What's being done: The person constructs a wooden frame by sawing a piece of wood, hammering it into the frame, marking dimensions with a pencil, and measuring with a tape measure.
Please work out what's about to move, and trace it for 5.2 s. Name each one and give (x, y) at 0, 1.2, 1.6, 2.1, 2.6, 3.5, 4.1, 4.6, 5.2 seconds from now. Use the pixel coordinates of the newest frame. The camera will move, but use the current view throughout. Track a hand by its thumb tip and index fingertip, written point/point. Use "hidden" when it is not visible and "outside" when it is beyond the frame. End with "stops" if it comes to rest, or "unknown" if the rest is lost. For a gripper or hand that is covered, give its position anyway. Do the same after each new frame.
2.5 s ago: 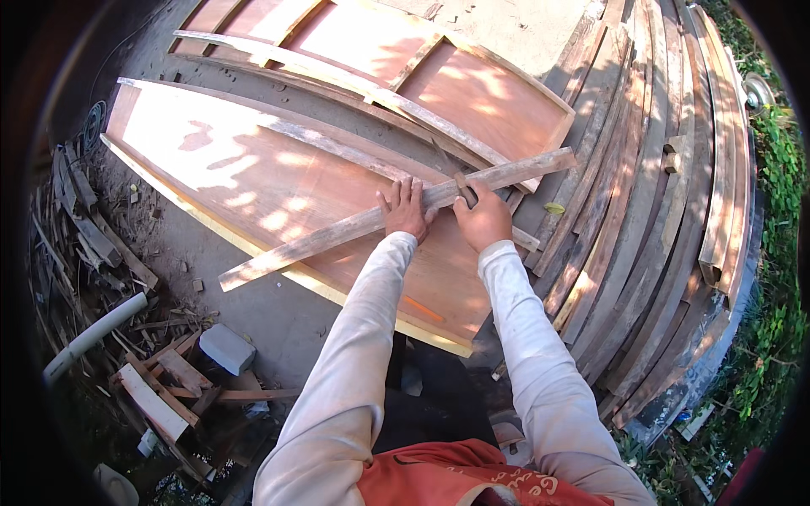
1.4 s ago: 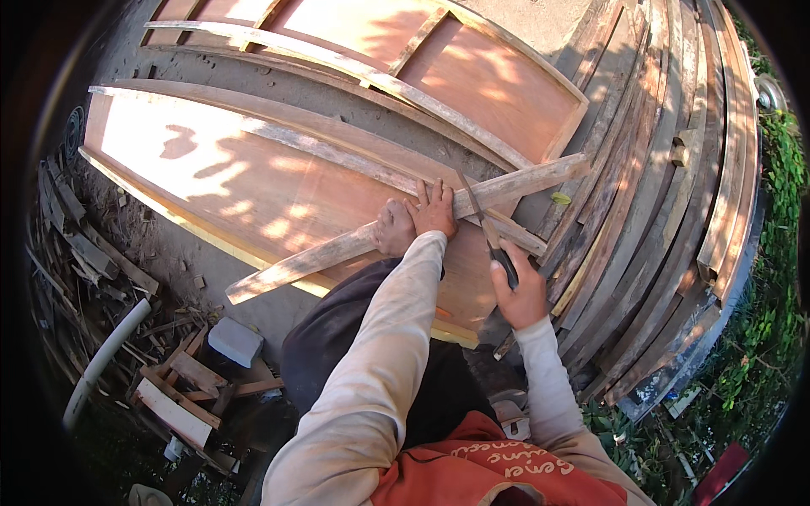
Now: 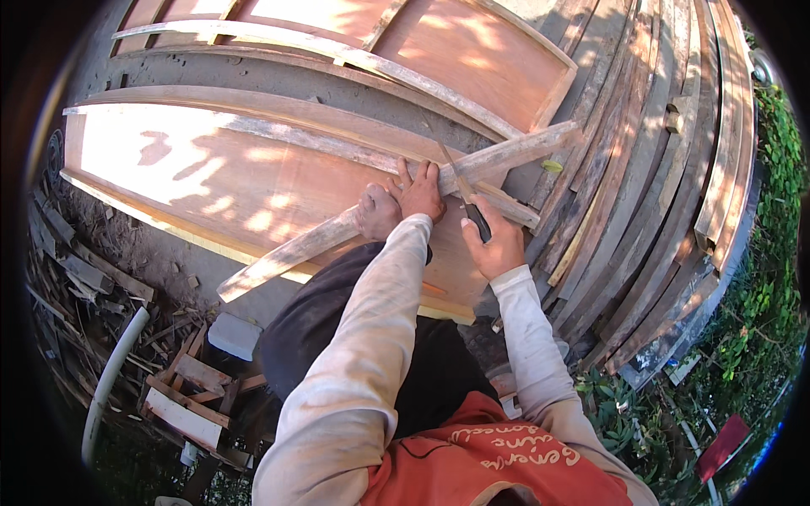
hand saw: (463, 190) (496, 270) (507, 196) (540, 203) (538, 210) (553, 245) (544, 180) (537, 172) (542, 178)
long wooden plank: (332, 234) (322, 236) (352, 220) (499, 154) (468, 167) (464, 165) (471, 182) (456, 192) (453, 190)
short sawn piece of wood: (516, 152) (512, 152) (547, 139) (555, 129) (543, 132) (537, 130) (545, 137) (543, 128) (555, 111)
left hand: (435, 203)/(435, 172) (428, 199)/(427, 170) (517, 130)/(501, 96) (531, 149)/(530, 121) (528, 149)/(526, 121) (536, 146)/(532, 116) (543, 151)/(542, 120) (540, 143)/(538, 111) (529, 143)/(520, 112)
right hand: (481, 249)/(489, 223) (516, 353)/(523, 326) (507, 248)/(516, 217) (542, 267)/(552, 236) (543, 282)/(553, 250) (566, 320)/(577, 292) (533, 221)/(540, 200) (520, 201)/(523, 186) (525, 217)/(529, 197)

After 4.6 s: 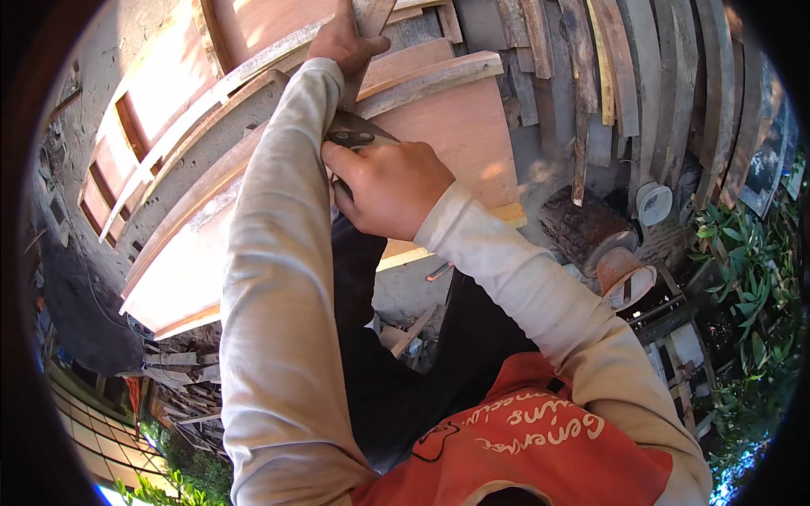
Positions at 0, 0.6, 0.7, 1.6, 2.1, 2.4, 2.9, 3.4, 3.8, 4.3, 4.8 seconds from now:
hand saw: (344, 124) (298, 169) (292, 178) (236, 113) (262, 114) (297, 103) (311, 102) (318, 106) (327, 117) (327, 120) (451, 214)
long wooden plank: (332, 196) (321, 182) (323, 179) (336, 156) (320, 166) (313, 156) (311, 155) (313, 155) (310, 157) (311, 160) (306, 286)
short sawn piece of wood: (371, 18) (329, 3) (321, 15) outside (315, 4) (319, 3) outside (339, 3) (332, 3) (323, 2) (262, 41)
left hand: (383, 40)/(348, 9) (341, 74)/(300, 56) (324, 69)/(287, 53) (323, 48)/(295, 24) (331, 38)/(300, 18) (333, 32)/(303, 8) (338, 28)/(304, 6) (348, 30)/(314, 5) (339, 32)/(305, 9) (335, 28)/outside (293, 16)/(287, 22)
right hand: (344, 193)/(338, 166) (323, 246)/(311, 214) (310, 232)/(295, 200) (294, 202)/(269, 162) (316, 197)/(293, 155) (382, 211)/(350, 166) (375, 192)/(346, 150) (370, 180)/(351, 140) (384, 191)/(362, 155) (382, 192)/(363, 154) (480, 324)/(464, 296)

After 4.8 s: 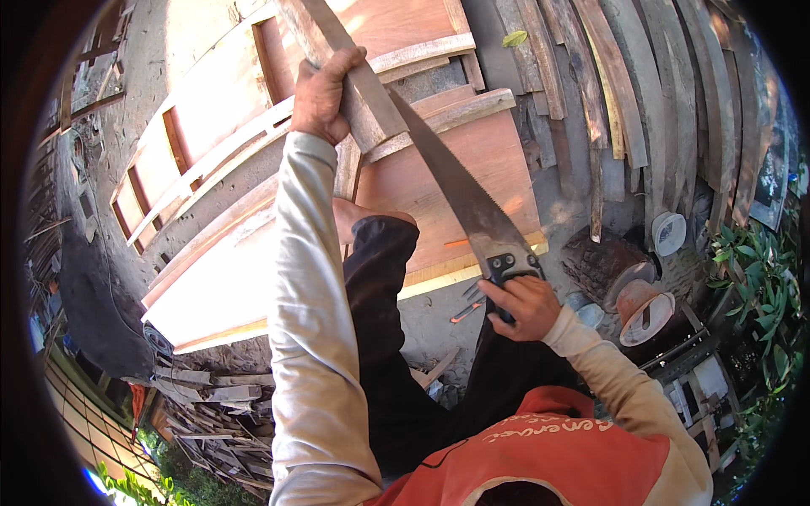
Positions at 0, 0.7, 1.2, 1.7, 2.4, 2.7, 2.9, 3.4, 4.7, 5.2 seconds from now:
hand saw: (471, 205) (445, 242) (445, 242) (445, 242) (445, 242) (442, 221) (396, 230) (388, 229) stops
long wooden plank: (346, 183) (346, 183) (346, 183) (332, 304) (362, 304) stops
short sawn piece of wood: (337, 61) (372, 381) (445, 353) (489, 346) (507, 338) (536, 331) (532, 320) (597, 355) (604, 322) (585, 338)
wooden-handled hammer: hidden hidden hidden hidden hidden hidden hidden hidden (672, 349) (616, 369)
left hand: (361, 46)/(353, 51) (397, 382)/(372, 363) (490, 383)/(460, 356) (355, 311)/(314, 303) (428, 254)/(403, 234) (434, 243)/(442, 239) (401, 254)/(402, 246) (606, 356)/(603, 339) (604, 304)/(617, 304) (568, 324)/(602, 315)
right hand: (498, 315)/(483, 282) (529, 332)/(522, 313) (502, 396)/(492, 362) (486, 392)/(489, 364) (497, 380)/(500, 354) (521, 375)/(523, 348) (526, 365)/(527, 337) (600, 380)/(603, 354) (673, 358)/(671, 351) (608, 393)/(607, 385)

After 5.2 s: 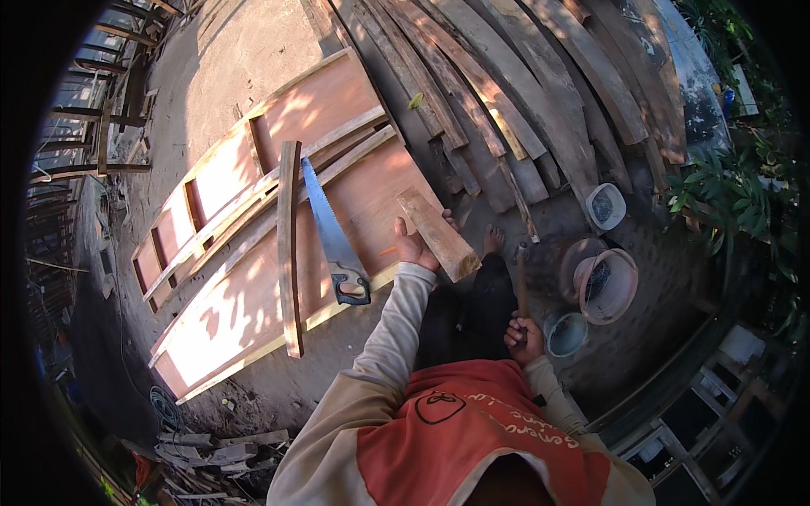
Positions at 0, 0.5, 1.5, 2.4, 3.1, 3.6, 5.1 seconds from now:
short sawn piece of wood: (438, 234) (438, 217) (421, 190) (430, 165) (434, 162) (430, 159) (422, 163)
wooden-handled hammer: (521, 288) (522, 279) (530, 266) (533, 243) (489, 240) (472, 229) (429, 161)
left hand: (408, 216)/(441, 208) (419, 211)/(435, 197) (425, 185)/(404, 189) (434, 162)/(414, 161) (435, 158)/(418, 158) (434, 157)/(414, 157) (432, 163)/(418, 165)
right hand: (525, 319)/(523, 312) (523, 308)/(520, 305) (536, 289)/(532, 287) (542, 264)/(533, 263) (512, 265)/(514, 258) (492, 244)/(497, 242) (450, 176)/(461, 183)

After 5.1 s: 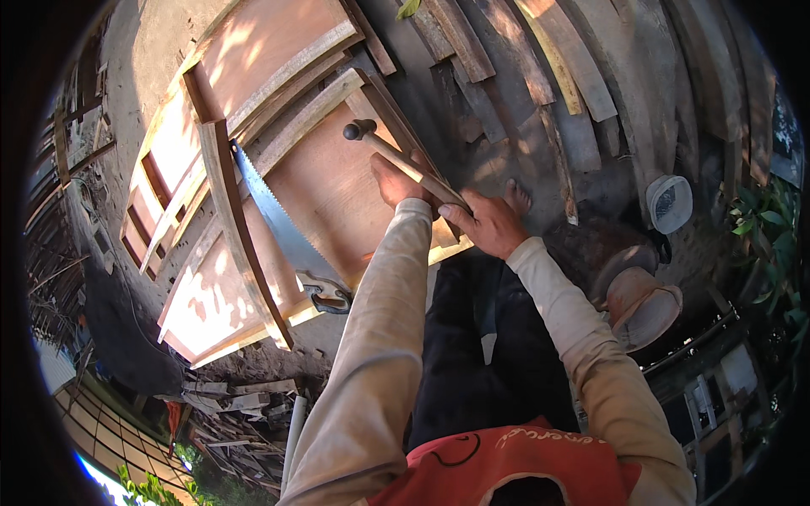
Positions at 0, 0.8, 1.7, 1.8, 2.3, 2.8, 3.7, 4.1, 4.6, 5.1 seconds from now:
short sawn piece of wood: (400, 149) (412, 139) (413, 141) (415, 143) (418, 138) (416, 137) (412, 132) (406, 129) stops
wooden-handled hammer: (408, 167) (476, 271) (448, 292) (439, 307) (450, 276) (448, 273) (401, 192) (364, 159) (380, 149) (384, 145)
left hand: (419, 150)/(392, 154) (419, 140)/(388, 144) (417, 138)/(385, 140) (418, 142)/(385, 144) (424, 136)/(392, 137) (420, 136)/(391, 138) (427, 130)/(398, 132) (419, 136)/(393, 140) stops
right hand: (450, 211)/(470, 209) (504, 292)/(516, 282) (467, 330)/(469, 316) (452, 330)/(456, 308) (453, 314)/(464, 286) (460, 312)/(469, 280) (451, 253)/(446, 206) (391, 200)/(395, 167) (404, 192)/(407, 159) (409, 196)/(408, 165)

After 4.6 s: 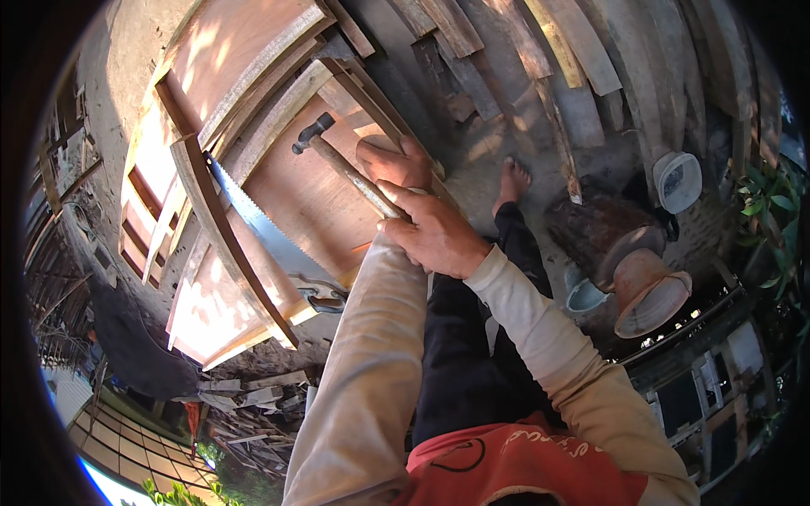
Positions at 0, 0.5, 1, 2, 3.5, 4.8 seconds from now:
wooden-handled hammer: (352, 175) (357, 169) (499, 256) (447, 280) (359, 171) (455, 199)
right hand: (382, 223)/(385, 181) (388, 227)/(386, 187) (502, 315)/(503, 295) (461, 327)/(468, 305) (392, 231)/(393, 185) (485, 251)/(494, 241)

